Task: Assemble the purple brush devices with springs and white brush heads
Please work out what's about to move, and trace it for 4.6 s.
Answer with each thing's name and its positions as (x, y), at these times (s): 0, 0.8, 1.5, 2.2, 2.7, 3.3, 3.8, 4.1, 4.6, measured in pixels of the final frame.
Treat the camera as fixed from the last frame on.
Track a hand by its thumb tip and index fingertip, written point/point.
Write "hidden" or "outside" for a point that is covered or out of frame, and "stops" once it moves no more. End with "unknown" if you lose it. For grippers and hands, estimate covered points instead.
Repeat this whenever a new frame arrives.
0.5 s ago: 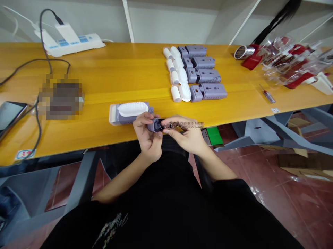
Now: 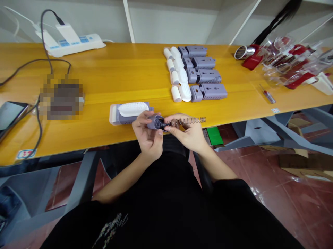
metal coil spring: (186, 121) (180, 131) (173, 138) (166, 145) (171, 140) (174, 141) (180, 135) (183, 128) (191, 121)
left hand: (166, 131)/(151, 123) (164, 130)/(148, 123) (157, 124)/(147, 122) (159, 123)/(147, 119) (158, 122)/(155, 116) (158, 123)/(160, 120) (162, 130)/(163, 118) (166, 131)/(163, 113) (167, 131)/(159, 113)
right hand: (163, 127)/(163, 121) (164, 130)/(160, 124) (162, 132)/(154, 127) (162, 132)/(154, 128) (162, 130)/(156, 127) (165, 129)/(156, 126) (166, 130)/(159, 123) (165, 127)/(162, 121) (169, 125)/(169, 119)

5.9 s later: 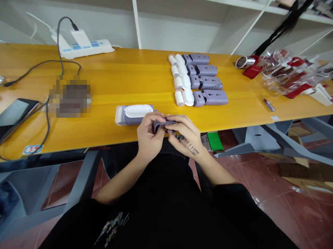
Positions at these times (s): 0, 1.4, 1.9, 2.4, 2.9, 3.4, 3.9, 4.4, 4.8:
purple end cap: (161, 125) (161, 127) (156, 127) (156, 128) (162, 127) (169, 124) (181, 118) (191, 116) (182, 119)
metal coil spring: (184, 142) (186, 141) (181, 143) (182, 142) (187, 135) (179, 105) (164, 98) (171, 113) (165, 118)
purple brush body with white brush head: (136, 115) (136, 115) (136, 115) (136, 115) (136, 115) (136, 115) (136, 115) (135, 115) (130, 118)
left hand: (164, 125)/(164, 123) (164, 127)/(166, 124) (162, 125)/(162, 125) (160, 125)/(163, 124) (169, 134)/(165, 120) (169, 129)/(162, 116) (138, 129)/(111, 97) (131, 125)/(123, 104) (126, 126)/(120, 106)
right hand: (170, 132)/(164, 129) (171, 133)/(164, 127) (169, 133)/(161, 128) (168, 135)/(161, 128) (170, 132)/(165, 125) (167, 134)/(172, 111) (183, 119)/(186, 105) (192, 109)/(191, 104) (182, 111)/(179, 107)

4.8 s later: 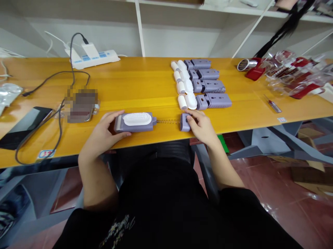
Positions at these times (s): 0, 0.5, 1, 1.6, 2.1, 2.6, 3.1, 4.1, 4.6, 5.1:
purple end cap: (185, 122) (186, 120) (175, 122) (169, 122) (170, 121) (170, 123) stops
purple brush body with white brush head: (135, 122) (135, 123) (140, 124) (147, 124) (149, 123) (149, 123) (149, 123) stops
left hand: (132, 131)/(126, 111) (131, 131)/(125, 111) (136, 132)/(130, 113) (149, 136)/(150, 114) (152, 134)/(153, 116) (151, 133)/(152, 116) (150, 133)/(153, 116) (153, 133)/(155, 115) stops
right hand: (186, 115)/(182, 111) (183, 130)/(183, 107) (174, 132)/(170, 111) (169, 132)/(162, 111) (169, 133)/(163, 111) (170, 132)/(162, 116) (170, 132)/(162, 118) (171, 133)/(164, 120) (171, 133)/(166, 120) (172, 133)/(166, 122)

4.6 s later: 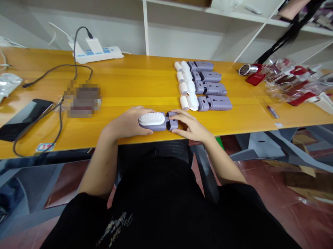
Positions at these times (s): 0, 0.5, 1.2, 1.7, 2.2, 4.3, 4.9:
purple end cap: (173, 122) (174, 123) (172, 122) (171, 123) (171, 122) (139, 69) (144, 69)
purple brush body with white brush head: (151, 122) (152, 123) (154, 122) (154, 122) (155, 122) (127, 65) (131, 66)
left hand: (153, 132)/(156, 114) (154, 132)/(157, 115) (156, 132)/(158, 114) (156, 132)/(157, 114) (157, 132)/(157, 114) (134, 66)/(117, 62) (168, 116)/(171, 102)
right hand: (172, 132)/(168, 119) (172, 133)/(167, 122) (171, 134)/(168, 117) (169, 135)/(165, 115) (168, 136)/(164, 112) (141, 78)/(140, 66) (204, 89)/(201, 84)

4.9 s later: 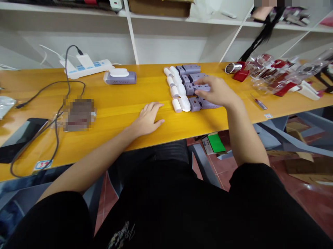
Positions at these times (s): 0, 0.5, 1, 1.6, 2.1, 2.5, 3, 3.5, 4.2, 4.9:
hollow purple brush body: (209, 104) (216, 109) (209, 121) (194, 121) (194, 121) (194, 121) (191, 122) (178, 123) (174, 128) (154, 144)
white roller: (177, 105) (177, 105) (177, 105) (171, 111) (169, 122) (200, 118) (198, 120) (189, 110) (203, 112) (159, 125)
translucent plastic cap: hidden hidden hidden (174, 113) (161, 122) (151, 122) (150, 118) stops
left hand: (162, 120)/(164, 106) (161, 121)/(162, 107) (175, 118)/(171, 98) (171, 121)/(173, 102) (153, 128)/(169, 109) (153, 129)/(154, 116) (159, 136)/(158, 108) (176, 133)/(179, 116) (175, 124)/(178, 116) (156, 138)/(158, 125)
right hand: (193, 91)/(190, 86) (215, 119)/(211, 108) (210, 129)/(202, 120) (186, 117)/(181, 107) (169, 114)/(165, 114) (196, 124)/(193, 115) (196, 130)/(189, 116) (184, 119)/(182, 111) (201, 111)/(195, 98) (153, 129)/(149, 124)

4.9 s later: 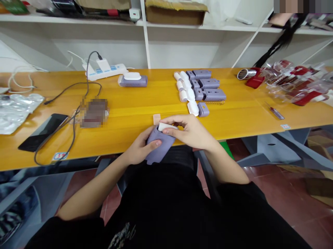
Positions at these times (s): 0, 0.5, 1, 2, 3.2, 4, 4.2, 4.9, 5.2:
hollow purple brush body: (159, 146) (160, 145) (163, 147) (147, 158) (129, 133) (142, 123) (144, 125) (147, 126) (149, 127)
white roller: (166, 128) (166, 128) (164, 131) (160, 140) (144, 123) (155, 119) (156, 121) (159, 122) hidden
translucent plastic cap: (157, 119) (157, 119) (157, 119) (157, 119) (157, 119) (164, 118) (159, 121) (161, 122) (163, 116)
left hand: (162, 140)/(165, 128) (165, 140)/(165, 127) (164, 142)/(162, 130) (161, 159)/(164, 129) (143, 135)/(143, 120) (153, 126)/(152, 109) (153, 127)/(151, 106) (160, 128)/(158, 107) (160, 127)/(165, 105)
right hand: (160, 131)/(156, 126) (158, 127)/(157, 122) (157, 133)/(162, 125) (161, 152)/(157, 134) (160, 132)/(153, 111) (164, 131)/(162, 114) (163, 130)/(160, 117) (160, 133)/(153, 116) (163, 114)/(158, 109)

